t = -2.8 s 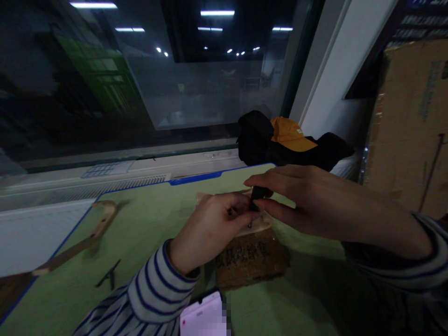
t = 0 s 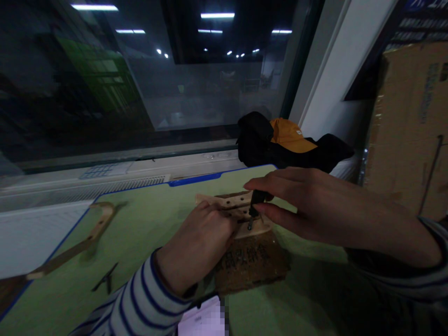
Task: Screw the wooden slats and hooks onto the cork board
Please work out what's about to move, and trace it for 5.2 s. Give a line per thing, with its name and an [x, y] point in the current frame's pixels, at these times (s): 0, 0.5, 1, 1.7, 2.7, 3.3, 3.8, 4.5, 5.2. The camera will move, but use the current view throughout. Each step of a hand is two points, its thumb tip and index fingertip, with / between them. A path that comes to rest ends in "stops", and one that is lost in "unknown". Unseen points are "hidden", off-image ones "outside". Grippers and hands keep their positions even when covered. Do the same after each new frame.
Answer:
left hand: [238, 231]/[241, 235] [236, 230]/[241, 234] [251, 217]/[253, 212] [253, 215]/[259, 214] stops

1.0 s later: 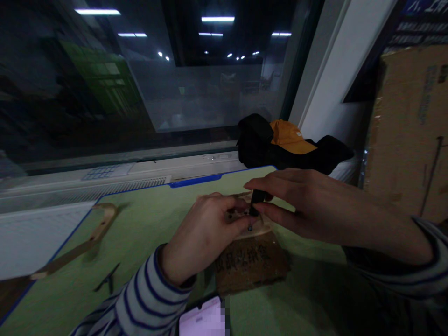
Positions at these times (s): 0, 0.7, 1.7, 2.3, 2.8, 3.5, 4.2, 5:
left hand: [251, 218]/[253, 212] [253, 215]/[260, 215] [256, 215]/[260, 216] [255, 217]/[261, 217] [254, 217]/[258, 215] [254, 218]/[260, 216] stops

